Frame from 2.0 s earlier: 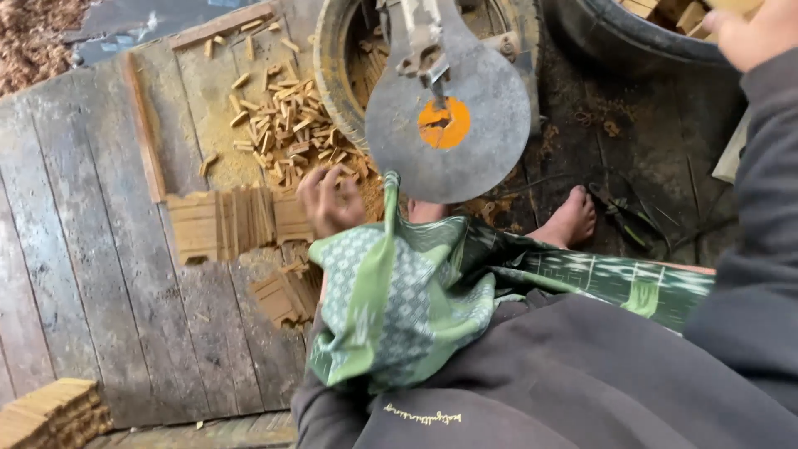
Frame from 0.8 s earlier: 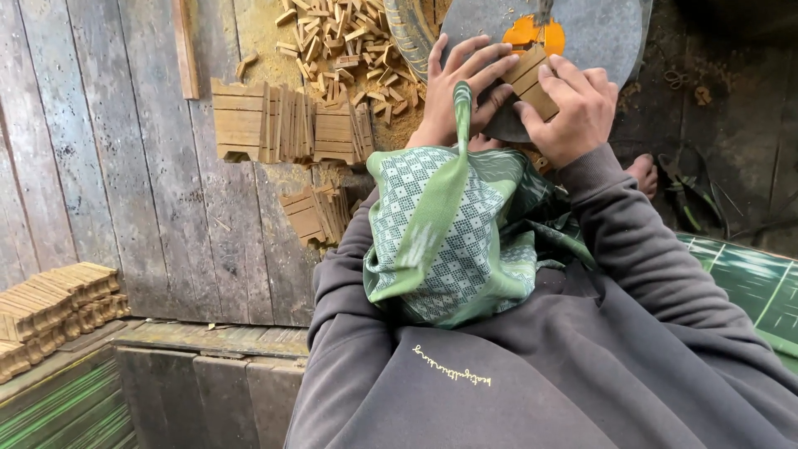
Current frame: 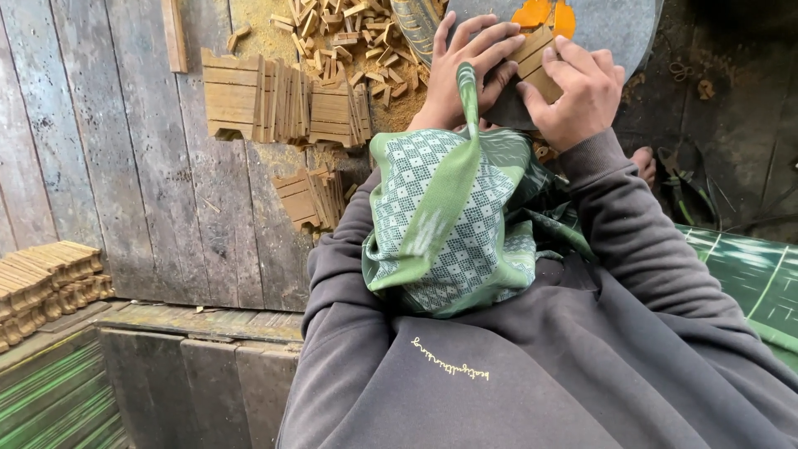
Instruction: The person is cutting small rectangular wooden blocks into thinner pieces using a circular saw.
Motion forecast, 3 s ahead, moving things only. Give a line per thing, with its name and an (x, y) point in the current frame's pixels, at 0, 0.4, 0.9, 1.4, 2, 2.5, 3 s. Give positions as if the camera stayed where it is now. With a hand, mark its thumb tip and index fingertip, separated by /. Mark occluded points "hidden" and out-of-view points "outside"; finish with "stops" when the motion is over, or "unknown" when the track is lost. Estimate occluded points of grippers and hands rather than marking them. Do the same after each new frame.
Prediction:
grooved wooden block: (539, 62) (540, 62) (542, 58) (560, 47) (564, 38) (564, 34) (563, 30)
left hand: (519, 62)/(524, 39) (518, 62)/(522, 38) (516, 62)/(522, 42) (531, 71)/(537, 14) (540, 64)/(540, 13) (542, 58)/(540, 6) (541, 56)/(537, 3)
right hand: (522, 88)/(546, 56) (522, 85)/(545, 53) (528, 83)/(549, 51) (555, 73)/(556, 39) (549, 61)/(561, 26) (549, 57)/(561, 19) (547, 55)/(560, 16)

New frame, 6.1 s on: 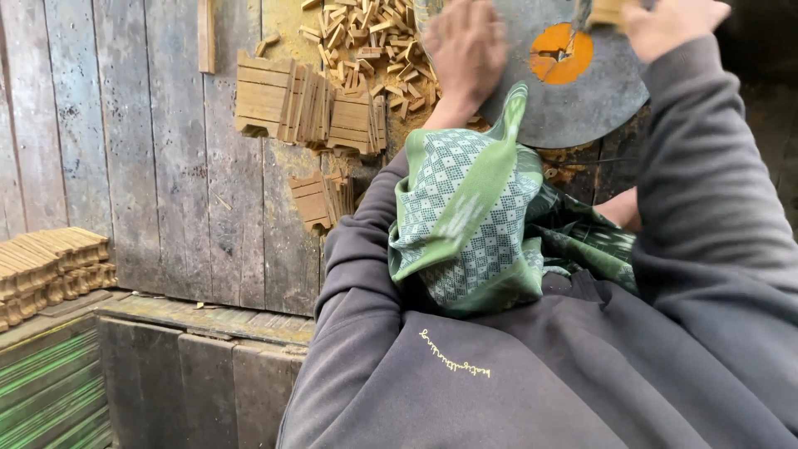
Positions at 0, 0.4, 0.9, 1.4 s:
grooved wooden block: (611, 11) (579, 89) (564, 81) (560, 79)
left hand: (502, 29)/(498, 15) (539, 74)/(538, 52) (541, 76)/(546, 61) (542, 74)/(545, 57)
right hand: (652, 67)/(640, 56) (564, 109)/(587, 82) (547, 103)/(568, 74) (544, 98)/(564, 75)

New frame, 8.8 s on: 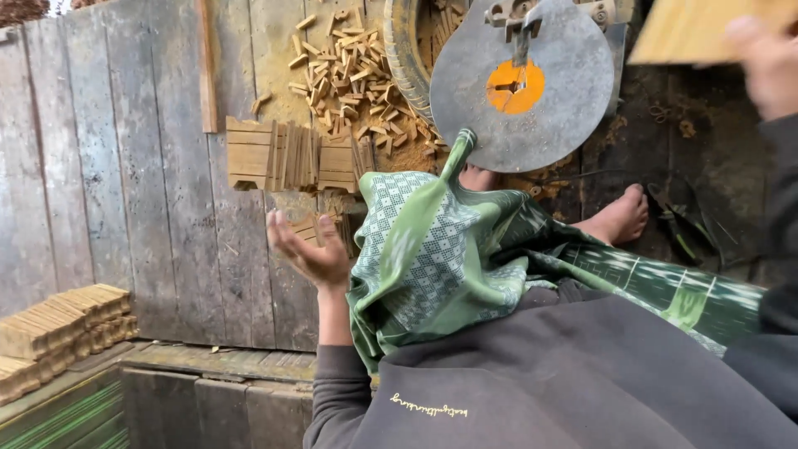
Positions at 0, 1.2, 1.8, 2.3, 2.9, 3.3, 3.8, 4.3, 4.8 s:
grooved wooden block: hidden (509, 121) (510, 119) (508, 118) (510, 113) (522, 108) (532, 99) (532, 95) (532, 92)
left hand: (322, 212)/(278, 207) (491, 123)/(494, 95) (490, 121)/(496, 97) (489, 121)/(494, 97) (489, 118)/(494, 95) (494, 118)/(500, 98) (511, 125)/(509, 78) stops
right hand: (729, 44)/(758, 23) (494, 144)/(517, 113) (493, 137)/(514, 116) (492, 133)/(514, 115) (493, 132)/(515, 113) (514, 132)/(525, 103) (520, 121)/(530, 90) (519, 117)/(529, 89) (519, 115)/(529, 85)

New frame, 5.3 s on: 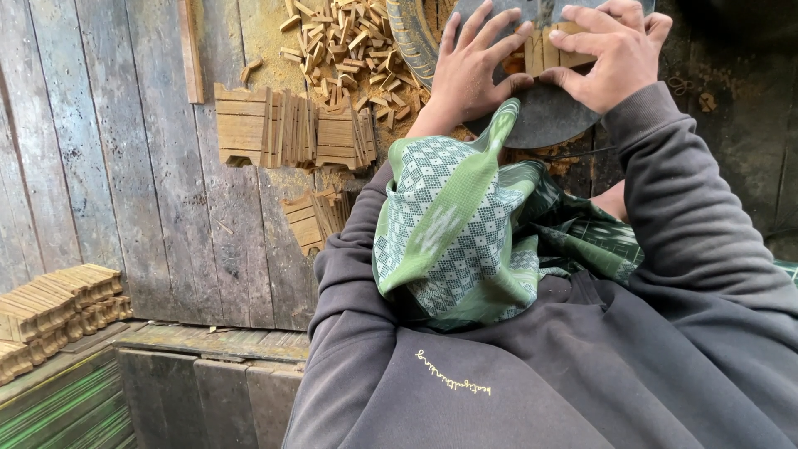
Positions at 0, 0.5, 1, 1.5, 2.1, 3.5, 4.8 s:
grooved wooden block: (556, 49) (558, 45) (559, 41) (558, 37) (556, 23) outside (544, 92)
left hand: (532, 79)/(530, 26) (531, 73)/(530, 22) (531, 70)/(531, 20) (531, 66)/(531, 17) (522, 62)/(518, 28) (497, 32)/(494, 17) (521, 93)/(529, 69)
right hand: (541, 73)/(553, 40) (545, 68)/(555, 35) (546, 64)/(556, 32) (545, 62)/(555, 30) (547, 38)/(557, 22) outside (527, 114)/(551, 87)

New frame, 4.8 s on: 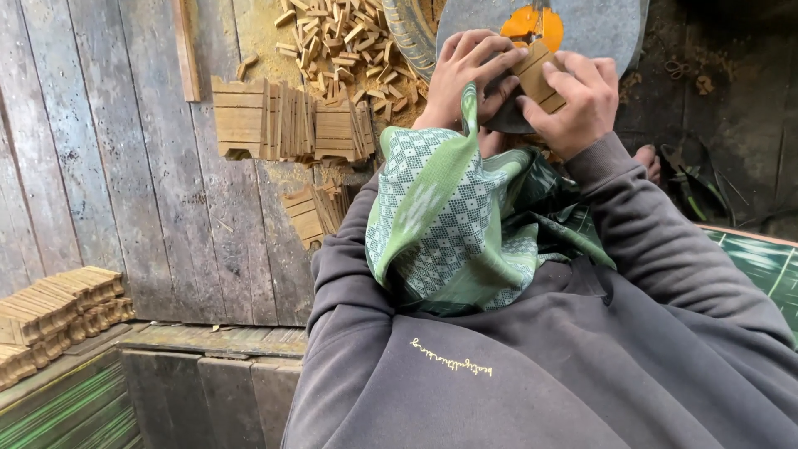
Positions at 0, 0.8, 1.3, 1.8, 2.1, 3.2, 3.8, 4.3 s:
grooved wooden block: (539, 75) (534, 67) (532, 65) (531, 61) (535, 60) (549, 35) stops
left hand: (516, 77)/(524, 52) (513, 68)/(521, 41) (510, 65)/(519, 38) (508, 63)/(517, 36) (506, 62)/(515, 36) (525, 61)/(517, 22) (523, 53)/(519, 16) (522, 54)/(518, 15)
right hand: (522, 98)/(545, 70) (515, 87)/(540, 64) (514, 84)/(537, 60) (514, 81)/(536, 58) (519, 81)/(538, 55) (538, 56)/(545, 32) (537, 47)/(546, 23) (533, 49)/(543, 30)

